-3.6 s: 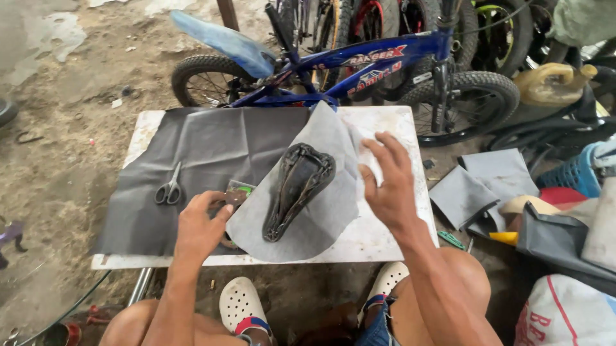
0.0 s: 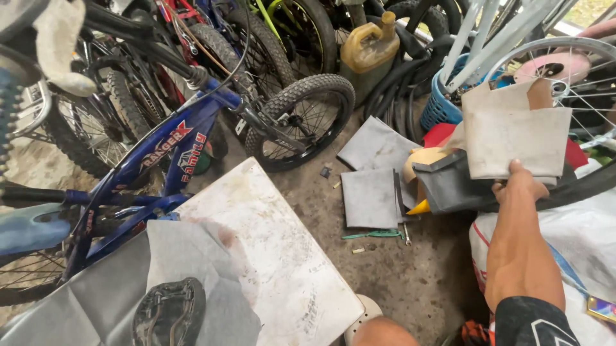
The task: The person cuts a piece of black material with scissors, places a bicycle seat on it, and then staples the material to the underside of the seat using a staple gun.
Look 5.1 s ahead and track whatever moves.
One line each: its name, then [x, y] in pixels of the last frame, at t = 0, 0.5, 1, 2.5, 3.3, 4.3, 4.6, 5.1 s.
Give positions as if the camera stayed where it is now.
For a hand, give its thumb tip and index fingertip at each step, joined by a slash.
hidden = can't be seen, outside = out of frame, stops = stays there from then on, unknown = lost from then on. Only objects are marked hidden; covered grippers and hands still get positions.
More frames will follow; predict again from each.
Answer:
black bicycle seat: [168, 317] [168, 317] [168, 317] [195, 305] [211, 288] [221, 294] [214, 303] [230, 289]
cut grey-backed black seat cover piece: [197, 284] [197, 284] [197, 284] [197, 284] [197, 284] [169, 283] [163, 283] [162, 279]
folded beige-backed brown leather sheet: [515, 133] [451, 159] [249, 242] outside stops

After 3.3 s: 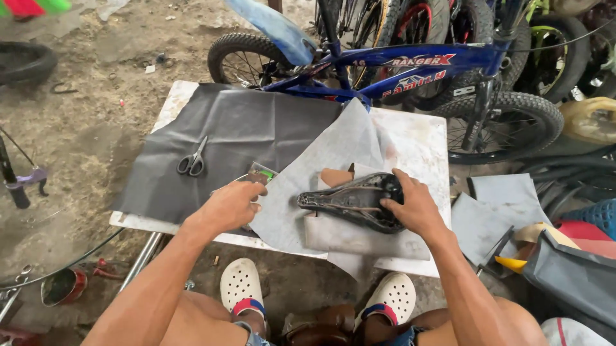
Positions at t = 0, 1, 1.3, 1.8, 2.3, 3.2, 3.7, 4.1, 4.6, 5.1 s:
black bicycle seat: [358, 202] [356, 212] [355, 213] [366, 215] [366, 219] [370, 219] [463, 164] [584, 173] [576, 159] [332, 203]
cut grey-backed black seat cover piece: [318, 173] [317, 173] [316, 170] [320, 167] [315, 165] [315, 167] [291, 141] [317, 187] [337, 221] [307, 212]
left hand: [259, 208]/[263, 195] [245, 212]/[241, 202] [250, 216]/[249, 208] [259, 213]/[248, 206] [259, 207]/[243, 192] [263, 186]/[253, 188] [278, 104]/[291, 87] unknown
right hand: [383, 204]/[395, 170] [383, 212]/[399, 188] [384, 211]/[401, 193] [394, 215]/[401, 201] [393, 222]/[400, 203] [400, 222]/[405, 204] [470, 187]/[478, 182] [567, 216]/[564, 198] [568, 216]/[583, 198] [371, 188]/[369, 178]

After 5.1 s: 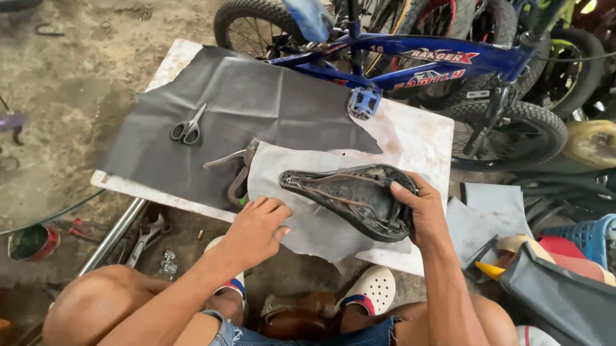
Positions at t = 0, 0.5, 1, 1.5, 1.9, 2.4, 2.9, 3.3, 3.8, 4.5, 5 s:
black bicycle seat: [354, 197] [330, 190] [330, 190] [334, 186] [332, 187] [333, 189] [328, 190] [329, 192] [322, 193] [319, 198] [326, 202]
cut grey-backed black seat cover piece: [322, 207] [322, 207] [322, 207] [336, 184] [335, 180] [336, 185] [333, 186] [334, 195] [332, 195] [339, 194] [347, 189]
left hand: [285, 232]/[290, 216] [280, 255]/[310, 228] [298, 255]/[310, 238] [315, 222]/[320, 212] [322, 205]/[320, 201] [316, 236]/[318, 228] [285, 234]/[298, 212] [274, 240]/[288, 220] [277, 238]/[290, 215] [291, 244]/[301, 224] [312, 218]/[314, 206]
right hand: [394, 186]/[391, 174] [393, 199]/[404, 177] [399, 202]/[397, 191] [390, 213]/[386, 199] [358, 228]/[366, 199] [320, 248]/[328, 227] [332, 227]/[342, 201] [331, 228]/[332, 204] [319, 222]/[326, 198] [314, 228]/[320, 205] [391, 197]/[391, 189]

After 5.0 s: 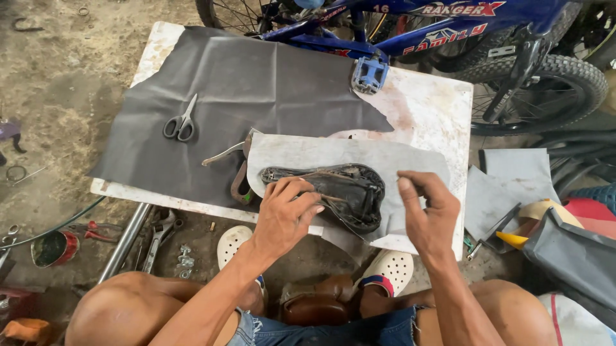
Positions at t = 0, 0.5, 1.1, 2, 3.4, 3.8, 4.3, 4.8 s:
left hand: [316, 210]/[317, 199] [320, 214]/[317, 205] [324, 214]/[317, 208] [321, 212]/[313, 209] [325, 224]/[330, 212] [328, 222]/[331, 207] [322, 217]/[328, 206] [310, 218]/[325, 207]
right hand: [400, 183]/[400, 174] [332, 231]/[338, 219] [342, 221]/[346, 218] [338, 225]/[344, 225] [367, 241]/[373, 235] [367, 241]/[370, 236] [370, 253]/[375, 225] [383, 227]/[380, 221]

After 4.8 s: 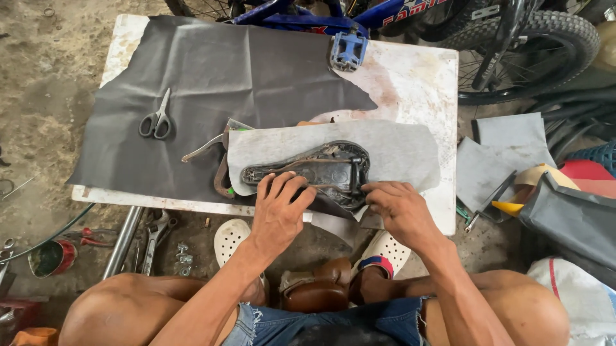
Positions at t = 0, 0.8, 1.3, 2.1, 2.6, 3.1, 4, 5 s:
cut grey-backed black seat cover piece: [337, 163] [335, 162] [341, 164] [342, 161] [341, 163] [347, 164] [347, 167] [359, 165]
rusty green staple gun: [222, 166] [222, 166] [222, 166] [222, 166] [222, 166] [222, 166] [225, 166] [200, 170]
left hand: [298, 203]/[312, 191] [297, 212]/[308, 196] [295, 206]/[302, 190] [294, 204]/[299, 198] [301, 194]/[299, 187] [303, 191]/[298, 185] [226, 157]/[214, 133] [272, 163]/[264, 127]
right hand: [374, 207]/[371, 202] [330, 225]/[323, 200] [329, 217]/[332, 196] [323, 225]/[330, 196] [323, 207]/[334, 201] [330, 198]/[342, 197] [326, 205]/[332, 196] [331, 202]/[333, 194]

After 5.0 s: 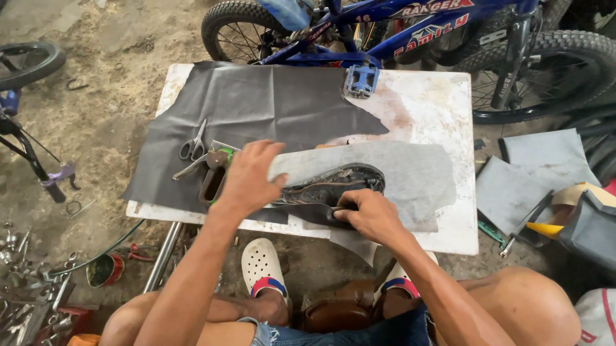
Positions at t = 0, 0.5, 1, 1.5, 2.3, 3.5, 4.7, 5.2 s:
black bicycle seat: [329, 189] [341, 187] [338, 189] [359, 162] [347, 165] [346, 168] stops
cut grey-backed black seat cover piece: [366, 181] [365, 183] [363, 178] [406, 162] [375, 149] [375, 155] [383, 160] [385, 162]
rusty green staple gun: [214, 176] [214, 176] [214, 176] [214, 176] [214, 176] [229, 176] [321, 213] [329, 209]
left hand: [285, 178]/[279, 145] [334, 153]/[340, 148] [353, 157]/[348, 152] [373, 142]/[370, 139] [243, 115]/[236, 110] [235, 180]/[221, 171] [312, 237]/[301, 229] [324, 230]/[311, 222]
right hand: [339, 215]/[341, 208] [337, 214]/[340, 207] [334, 218]/[338, 211] [347, 189]/[350, 185] [345, 189]/[349, 183] [343, 190]/[348, 184] [343, 194]/[349, 187] [346, 195]/[349, 189]

